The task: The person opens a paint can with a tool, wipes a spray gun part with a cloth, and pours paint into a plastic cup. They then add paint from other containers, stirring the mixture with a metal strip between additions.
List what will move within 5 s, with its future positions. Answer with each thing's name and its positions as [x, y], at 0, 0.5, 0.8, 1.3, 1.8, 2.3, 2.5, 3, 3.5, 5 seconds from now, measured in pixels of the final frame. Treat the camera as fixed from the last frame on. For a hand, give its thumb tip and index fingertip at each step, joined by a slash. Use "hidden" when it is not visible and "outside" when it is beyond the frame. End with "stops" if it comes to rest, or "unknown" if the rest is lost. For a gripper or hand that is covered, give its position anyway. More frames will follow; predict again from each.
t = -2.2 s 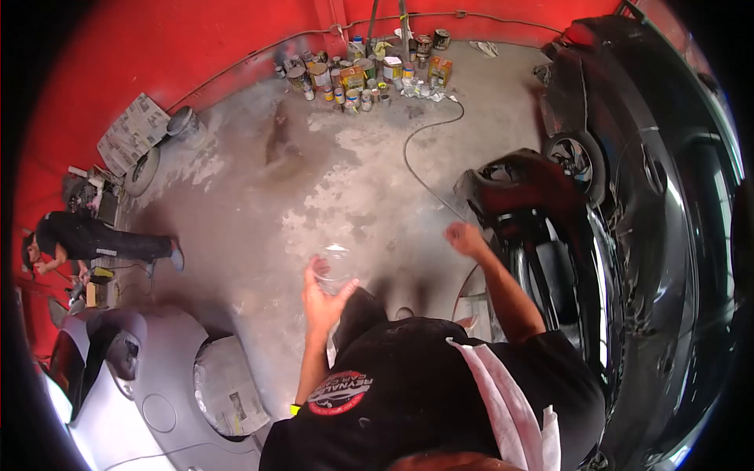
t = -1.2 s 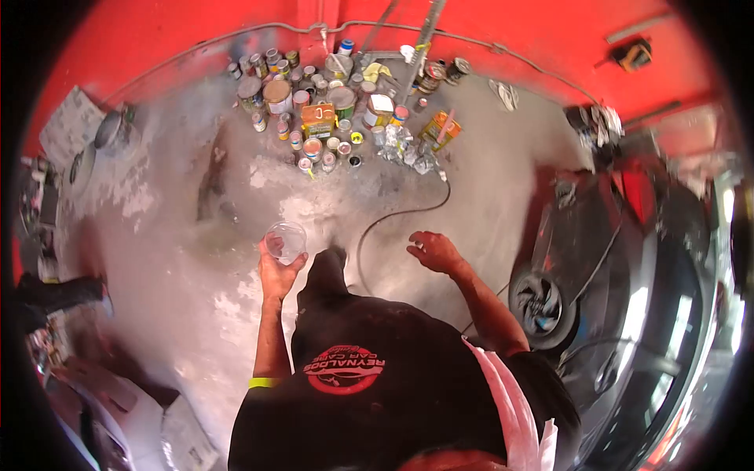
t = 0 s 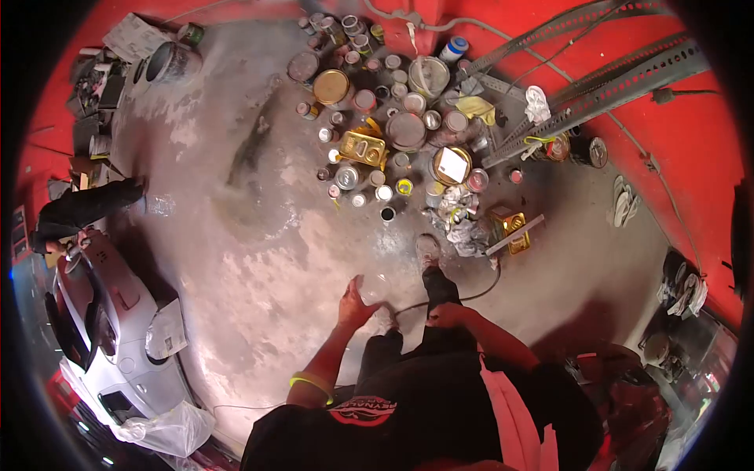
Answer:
clear plastic cup: [375, 292] [400, 281] [398, 257] [407, 217] stops
small paint can with orange label: [328, 135] [328, 135] [328, 135] [328, 135] [326, 158] [335, 156] [329, 150] [347, 225] [349, 233] [343, 240]
silver can lid: [325, 134] [325, 134] [325, 134] [325, 134] [326, 146] [327, 174] [328, 188] [331, 219] [350, 228] [354, 234]
long flat metal strip: [515, 234] [515, 234] [515, 234] [515, 234] [515, 234] [515, 234] [515, 234] [535, 247] hidden [385, 250]
left hand: [382, 301]/[359, 272] [393, 290]/[389, 263] [396, 267]/[393, 241] [327, 165]/[316, 156] [333, 159]/[323, 147] [343, 156]/[332, 144] [336, 153]/[320, 141] [344, 230]/[337, 214] [355, 238]/[346, 221] [352, 243]/[345, 227]
right hand: [424, 325]/[433, 322] [402, 293]/[410, 259] [404, 268]/[397, 238] [404, 228]/[398, 201] [402, 230]/[400, 200] [415, 226]/[420, 205] [446, 223]/[453, 222] [546, 211]/[552, 210] [426, 226]/[425, 219] [358, 233]/[359, 237]

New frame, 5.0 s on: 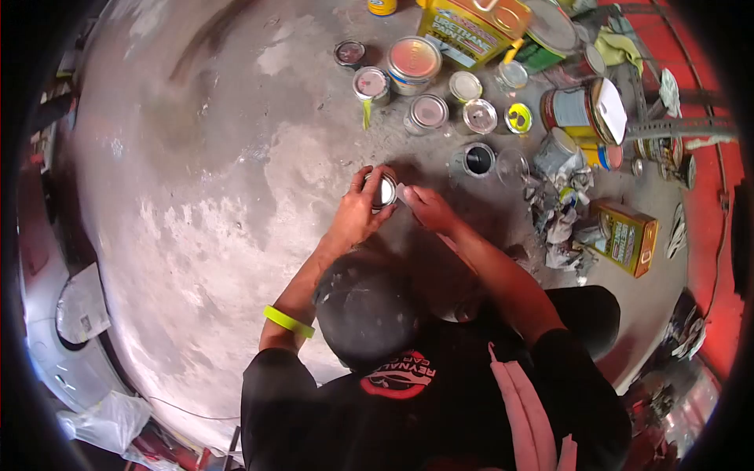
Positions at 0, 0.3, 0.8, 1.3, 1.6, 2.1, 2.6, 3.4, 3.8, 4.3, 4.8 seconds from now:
small paint can with orange label: [383, 192] [387, 190] [391, 184] [397, 188] [388, 181] [393, 184] [389, 183] [393, 186] [392, 182] stops
silver can lid: [383, 190] [386, 188] [390, 183] [396, 187] [388, 180] [393, 183] [390, 183] [392, 186] [389, 180] [336, 175] [396, 182]
long flat metal strip: [445, 235] [456, 226] [479, 215] [483, 212] [472, 217] [465, 221] [466, 220] [474, 202] [457, 204] [452, 210] [453, 185]
left hand: [391, 206]/[382, 164] [383, 208]/[391, 161] [399, 195]/[375, 156] [394, 202]/[398, 150] [401, 198]/[372, 156] [401, 197]/[377, 156] [399, 192]/[375, 154] [404, 198]/[384, 153] [401, 185]/[382, 157] [316, 166]/[342, 152] [409, 202]/[387, 149]
right hand: [407, 185]/[403, 197] [409, 175]/[415, 181] [404, 175]/[416, 177] [414, 169]/[423, 174] [414, 173]/[421, 177] [412, 169]/[416, 175] [404, 171]/[408, 176] [403, 166]/[405, 170] [404, 161]/[395, 159] [421, 152]/[417, 171] [431, 128]/[430, 123]

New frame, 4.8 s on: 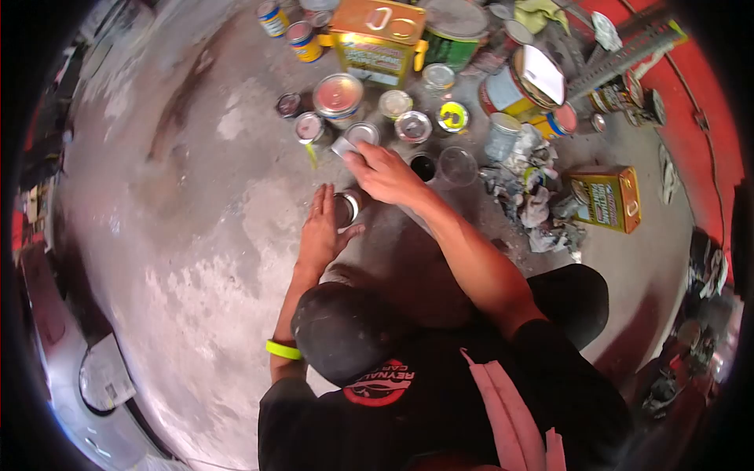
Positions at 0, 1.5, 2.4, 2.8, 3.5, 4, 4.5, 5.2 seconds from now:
long flat metal strip: [395, 198] [573, 113] [560, 120] stops
crumpled gray cloth: [535, 208] [535, 208] [545, 205] [544, 212] [554, 201] [581, 206] [606, 196] [606, 196]
left hand: [362, 225]/[329, 182] [476, 195]/[483, 158] [523, 221]/[509, 217] [524, 212]/[510, 212] [527, 205]/[525, 197] [522, 243]/[536, 224] [515, 216]/[522, 199] [510, 217]/[517, 201]
right hand: [348, 153]/[353, 148] [556, 137]/[559, 109] [528, 212]/[538, 199] [541, 163]/[546, 154] [534, 215]/[539, 194] [549, 208]/[552, 201] [545, 163]/[554, 166] [539, 167]/[539, 175]

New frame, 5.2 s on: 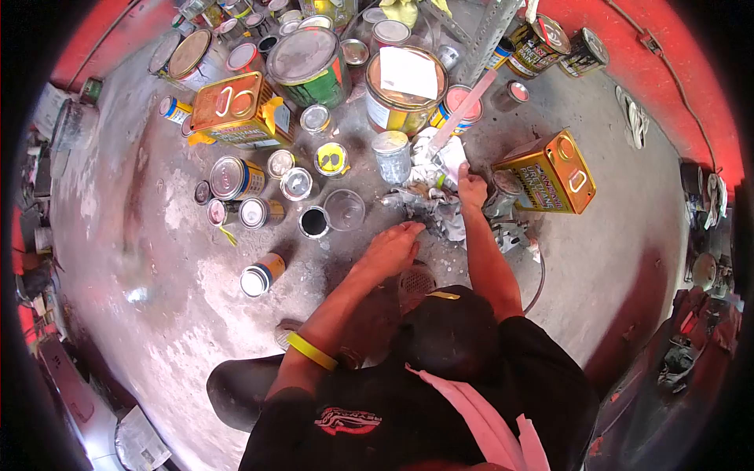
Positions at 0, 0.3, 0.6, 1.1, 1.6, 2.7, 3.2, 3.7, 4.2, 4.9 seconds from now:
white paper paint strainer: [452, 159] [453, 162] [448, 165] [473, 182] [439, 218] [447, 202] [487, 176] [452, 161] [443, 159] [443, 159]
left hand: [413, 243]/[420, 223] [413, 243]/[418, 223] [411, 250]/[416, 233] [441, 241]/[420, 200] [453, 248]/[423, 173] [408, 208]/[411, 176] [396, 193]/[395, 174] [363, 178]/[358, 162] [261, 242]/[261, 244] [305, 296]/[300, 276]
right hand: [458, 168]/[464, 175] [461, 170]/[469, 173] [463, 175]/[466, 172] [483, 195]/[478, 189] [472, 199]/[430, 192] [477, 198]/[453, 174] [502, 181]/[500, 165] [457, 153]/[460, 146] [462, 160]/[474, 147] [338, 228]/[342, 180]

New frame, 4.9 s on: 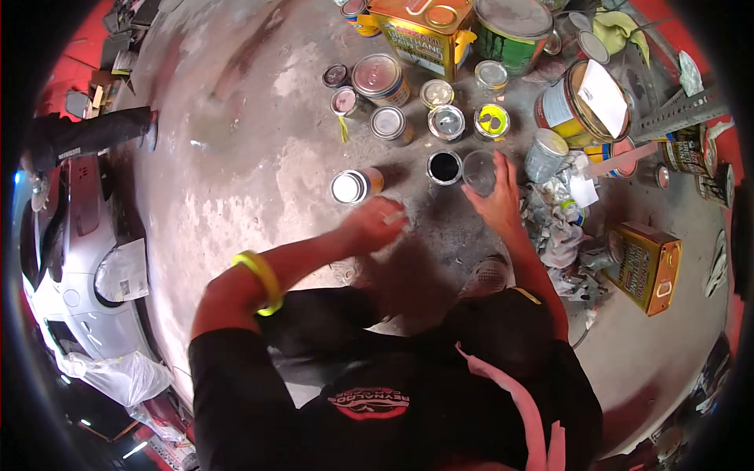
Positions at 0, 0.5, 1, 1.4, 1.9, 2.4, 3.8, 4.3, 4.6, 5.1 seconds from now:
clear plastic cup: [481, 172] [476, 195] [481, 206] [451, 240] [367, 135] [385, 160] [401, 171] [404, 163] [419, 182] [406, 168]
small can of dark paint: [491, 122] [491, 122] [491, 122] [491, 122] [483, 169] [483, 186] [490, 185] [490, 185] [490, 185] [481, 184]
can lid with neon yellow top: [492, 120] [492, 120] [492, 120] [492, 120] [485, 168] [484, 184] [490, 184] [490, 184] [490, 184] [481, 183]
left hand: [392, 230]/[400, 210] [383, 205]/[398, 152] [473, 240]/[486, 172] [438, 253]/[467, 206] [385, 183]/[376, 103] [392, 201]/[387, 123] [405, 209]/[411, 136] [414, 207]/[417, 127] [421, 222]/[426, 140] [410, 211]/[411, 137]
right hand: [465, 188]/[497, 148] [464, 208]/[498, 169] [461, 241]/[506, 175] [494, 157]/[512, 126] [494, 183]/[479, 147] [499, 183]/[504, 168] [492, 360]/[490, 357] [527, 359]/[524, 351] [582, 192]/[584, 181] [474, 202]/[495, 173]

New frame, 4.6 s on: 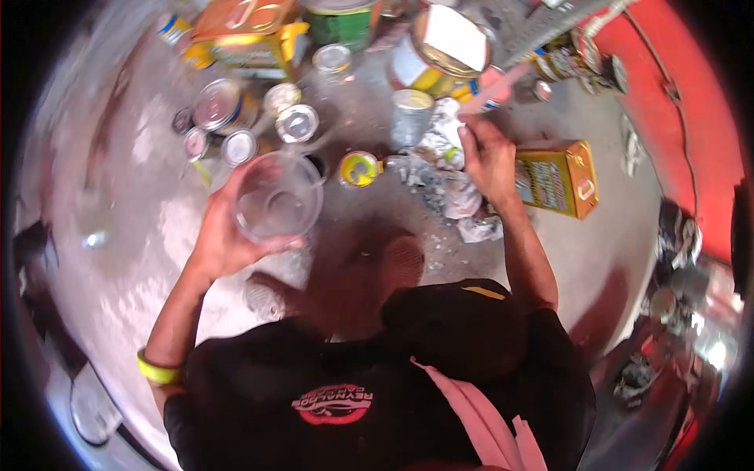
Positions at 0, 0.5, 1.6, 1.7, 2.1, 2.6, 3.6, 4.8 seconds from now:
clear plastic cup: [279, 198] [263, 190] [210, 210] [210, 215] [229, 203] [265, 192] [218, 172] [262, 197]
can lid with neon yellow top: [358, 168] [352, 170] [285, 98] [284, 112] [297, 122] stops
left hand: [297, 238]/[270, 152] [284, 232]/[257, 155] [240, 235]/[196, 177] [239, 240]/[195, 182] [261, 231]/[219, 170] [292, 226]/[260, 157] [249, 187]/[206, 148] [288, 226]/[250, 164]
right hand: [459, 135]/[458, 123] [352, 191]/[362, 154] [285, 115]/[292, 79] [286, 126]/[288, 89] [306, 141]/[312, 91] [411, 169]/[414, 161] [439, 141]/[442, 135] [353, 191]/[378, 148]

